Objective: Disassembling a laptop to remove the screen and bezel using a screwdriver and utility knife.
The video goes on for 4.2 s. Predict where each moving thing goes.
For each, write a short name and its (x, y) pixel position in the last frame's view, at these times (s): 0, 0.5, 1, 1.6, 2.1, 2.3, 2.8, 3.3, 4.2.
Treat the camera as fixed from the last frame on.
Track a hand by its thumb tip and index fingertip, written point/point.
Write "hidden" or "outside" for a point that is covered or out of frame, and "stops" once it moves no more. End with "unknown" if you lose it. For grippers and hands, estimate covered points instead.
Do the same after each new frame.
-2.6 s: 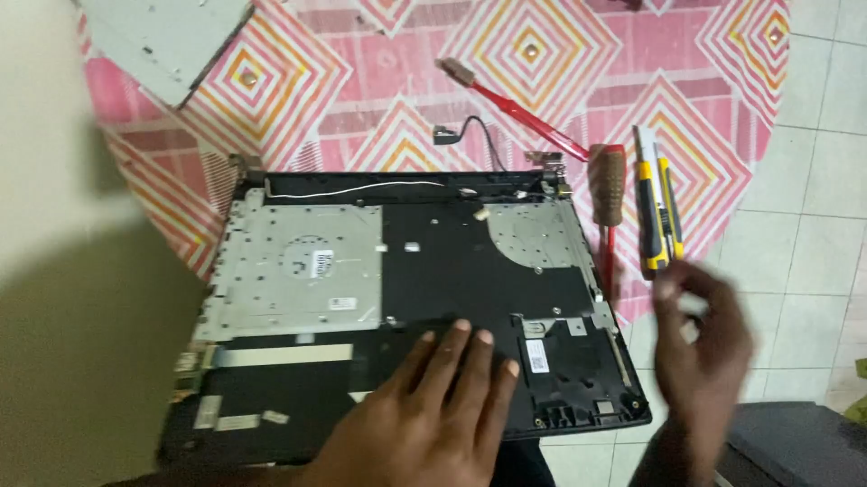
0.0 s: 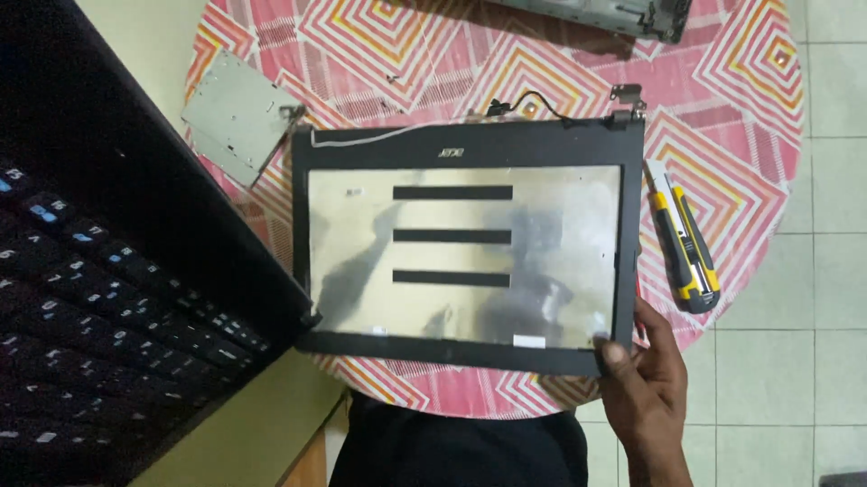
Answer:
black laptop keyboard palmrest panel: hidden hidden (196, 242) (279, 272) (235, 245) (188, 217) (410, 296) (431, 344) (439, 311)
laptop screen lid with black bezel: (463, 246) (535, 142) (551, 2) outside (543, 12) (550, 18) (630, 67) stops
right hand: (608, 346)/(625, 296) (673, 272)/(709, 223) (690, 119)/(718, 52) (670, 15)/outside (669, 11)/(660, 4) (663, 22)/(652, 19) (660, 215)/(582, 180) (634, 381)/(621, 318) (543, 379)/(588, 333)

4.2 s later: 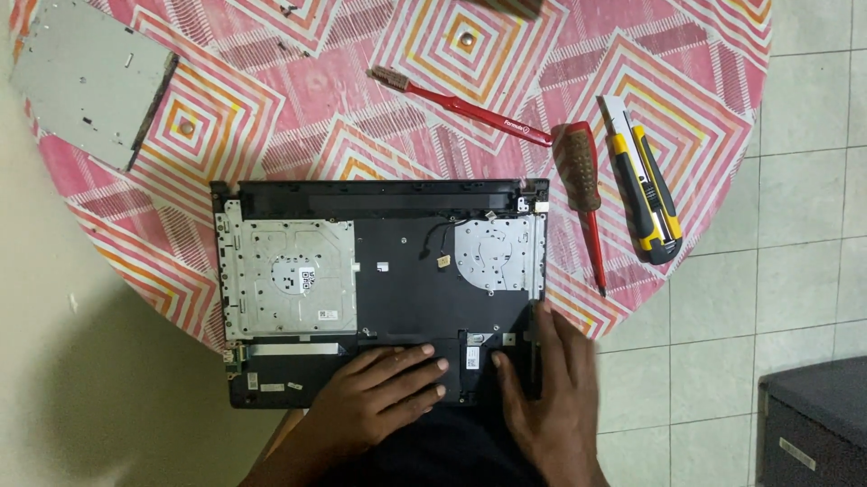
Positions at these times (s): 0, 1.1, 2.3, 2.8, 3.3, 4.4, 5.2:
red screwdriver with brown handle: (585, 200) (576, 92) (547, 64) stops
red toothbrush: (463, 108) (463, 108) (561, 170) (582, 241) (602, 251) (592, 231) (594, 251)
left hand: (429, 405)/(444, 389) (425, 410)/(437, 390) (449, 391)/(440, 351) (481, 371)/(464, 296) stops
right hand: (500, 357)/(544, 304) (597, 130)/(589, 99) (612, 216)/(609, 224) (633, 284)/(609, 250) (663, 310)/(632, 266) (629, 272)/(619, 246) (651, 297)/(623, 267)

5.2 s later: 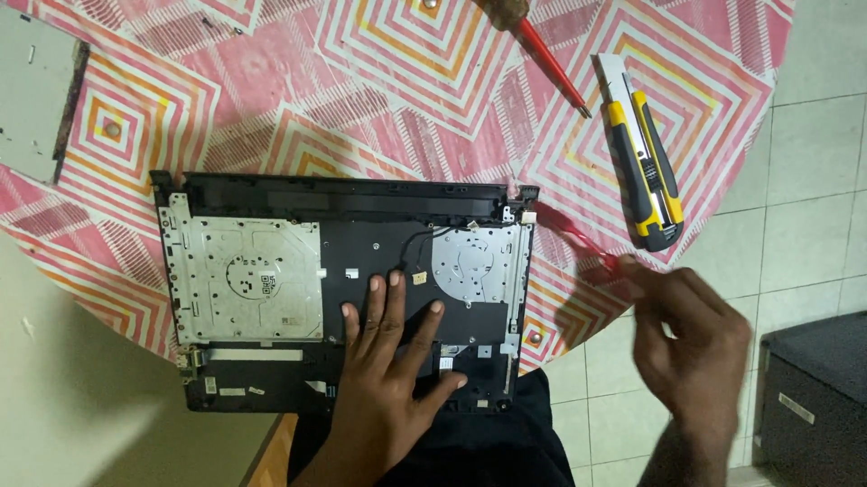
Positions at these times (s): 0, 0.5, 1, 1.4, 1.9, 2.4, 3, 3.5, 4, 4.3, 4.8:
red toothbrush: (588, 243) (536, 168) stops
yellow and black utility knife: (641, 157) (641, 157) (641, 157) (633, 215) (586, 260) (584, 250) (580, 238) (580, 235) (574, 244) (575, 243) (574, 236)
left hand: (463, 377)/(438, 303) (455, 387)/(429, 314) (458, 388)/(428, 313) (454, 391)/(425, 315) (449, 396)/(428, 317) stops
right hand: (650, 297)/(618, 266) (588, 234)/(579, 196) (625, 184)/(686, 123) (617, 242)/(659, 209) (612, 276)/(602, 255) (604, 276)/(603, 247) (631, 256)/(607, 242) (627, 246)/(606, 235) (598, 267)/(600, 264) (617, 261)/(598, 249) (631, 252)/(605, 244)

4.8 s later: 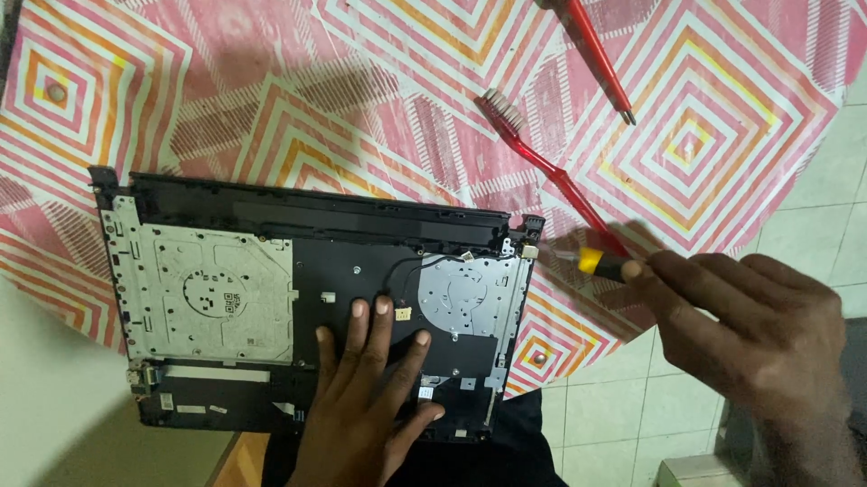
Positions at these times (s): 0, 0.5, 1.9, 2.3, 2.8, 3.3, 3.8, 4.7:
right hand: (665, 289)/(636, 278) (642, 302)/(620, 291) (640, 312)/(622, 287) (653, 288)/(637, 280) (659, 277)/(634, 262) (642, 289)/(636, 276) (632, 310)/(626, 284) (623, 291)/(623, 282)

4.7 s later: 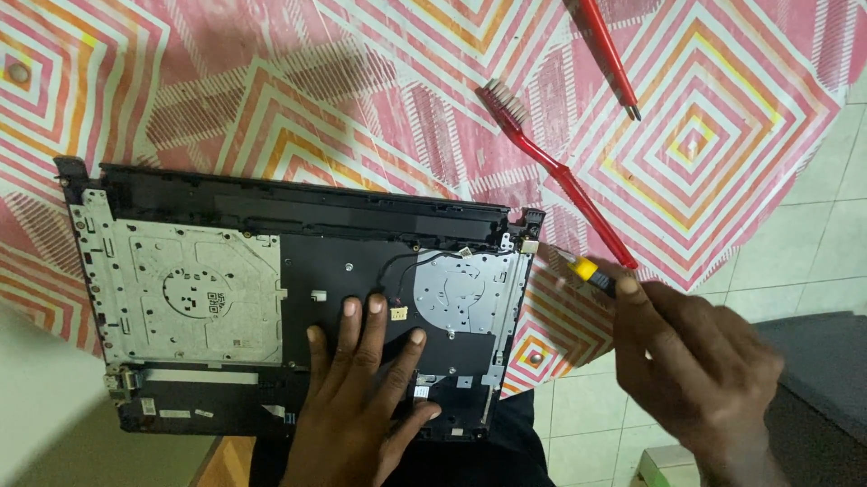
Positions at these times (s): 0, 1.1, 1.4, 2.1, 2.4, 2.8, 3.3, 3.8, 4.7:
yellow and black utility knife: (595, 275) (605, 271) (596, 273) (595, 272) (609, 265) (614, 259) (607, 264) (605, 261) (599, 281)
right hand: (622, 291)/(622, 283) (631, 297)/(631, 274) (624, 294)/(624, 283) (623, 289)/(625, 285) (615, 298)/(641, 262) (649, 278)/(647, 265) (649, 281)/(637, 270) (666, 278)/(634, 264) (625, 300)/(622, 289)

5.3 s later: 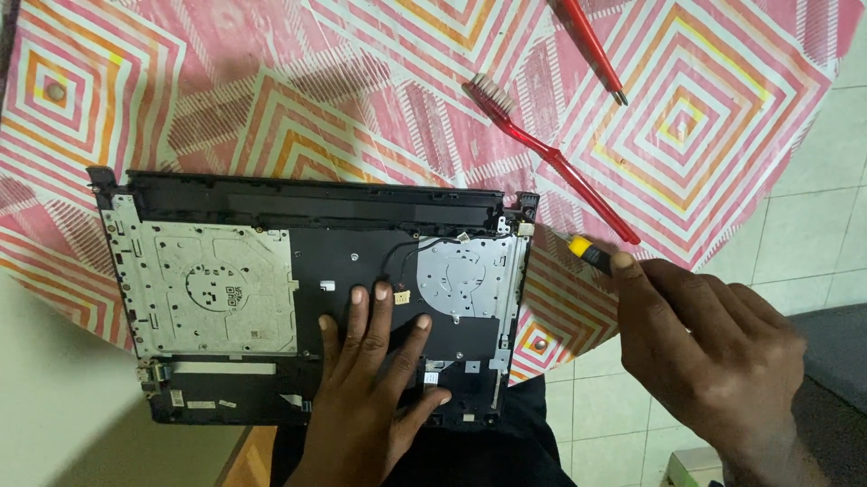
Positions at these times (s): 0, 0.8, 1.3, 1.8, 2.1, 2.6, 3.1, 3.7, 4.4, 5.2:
black laptop keyboard palmrest panel: (317, 300) (317, 300) (317, 300) (317, 300) (317, 300) (317, 300) (317, 300) (317, 300) (312, 283) (313, 289)
yellow and black utility knife: (593, 254) (608, 243) (597, 238) (598, 260) (592, 253) (601, 245) (617, 222) (609, 215) (640, 260) (574, 271)
left hand: (448, 398)/(428, 320) (448, 396)/(428, 320) (445, 397)/(428, 318) (449, 400)/(424, 324) (448, 402)/(422, 325) (449, 399)/(421, 324) (449, 398)/(423, 325) (465, 457)/(422, 336) (456, 417)/(463, 325) (486, 146)/(472, 149)
right hand: (621, 281)/(614, 261) (636, 265)/(635, 236) (647, 251)/(625, 240) (646, 275)/(621, 265) (629, 269)/(614, 263) (633, 265)/(625, 249) (649, 232)/(640, 217) (645, 225)/(643, 223) (616, 293)/(665, 244) (575, 315)/(594, 274)

